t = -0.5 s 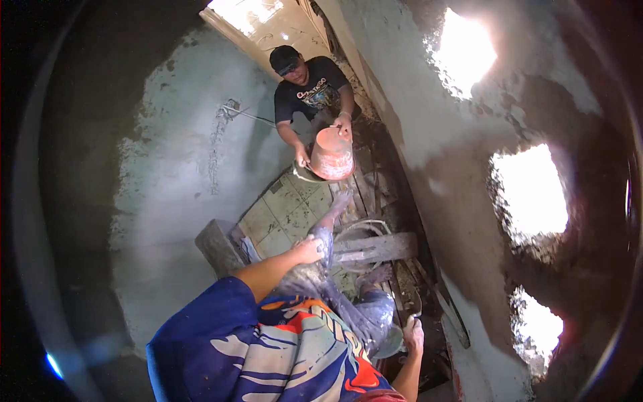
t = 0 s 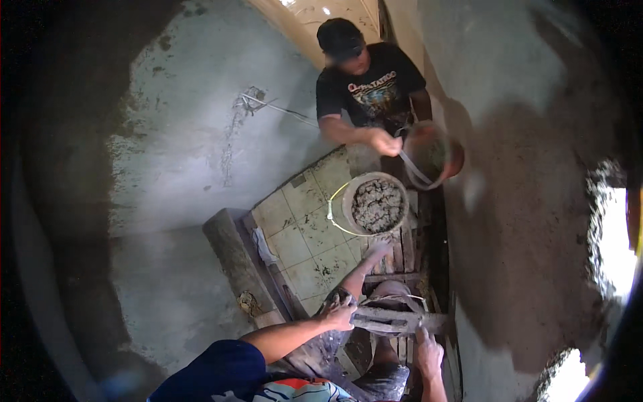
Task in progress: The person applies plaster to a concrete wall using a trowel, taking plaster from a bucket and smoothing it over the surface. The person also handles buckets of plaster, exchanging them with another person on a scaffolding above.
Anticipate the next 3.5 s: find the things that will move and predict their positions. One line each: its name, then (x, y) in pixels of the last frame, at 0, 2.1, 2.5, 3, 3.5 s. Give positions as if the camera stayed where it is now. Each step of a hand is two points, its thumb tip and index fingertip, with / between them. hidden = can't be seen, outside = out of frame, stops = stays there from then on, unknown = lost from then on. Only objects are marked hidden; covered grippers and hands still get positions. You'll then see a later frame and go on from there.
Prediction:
metal plastering trowel: (420, 322) (365, 201) (389, 201) (382, 212) (384, 219)
long wooden plastering float: (392, 321) (376, 297) (373, 298) (376, 298) (379, 298)
left hand: (352, 326)/(356, 305) (356, 309)/(349, 296) (360, 308)/(352, 295) stops
right hand: (421, 344)/(423, 330) (374, 249)/(376, 242) (367, 226)/(372, 226) (373, 218)/(373, 218) (371, 230)/(369, 233)

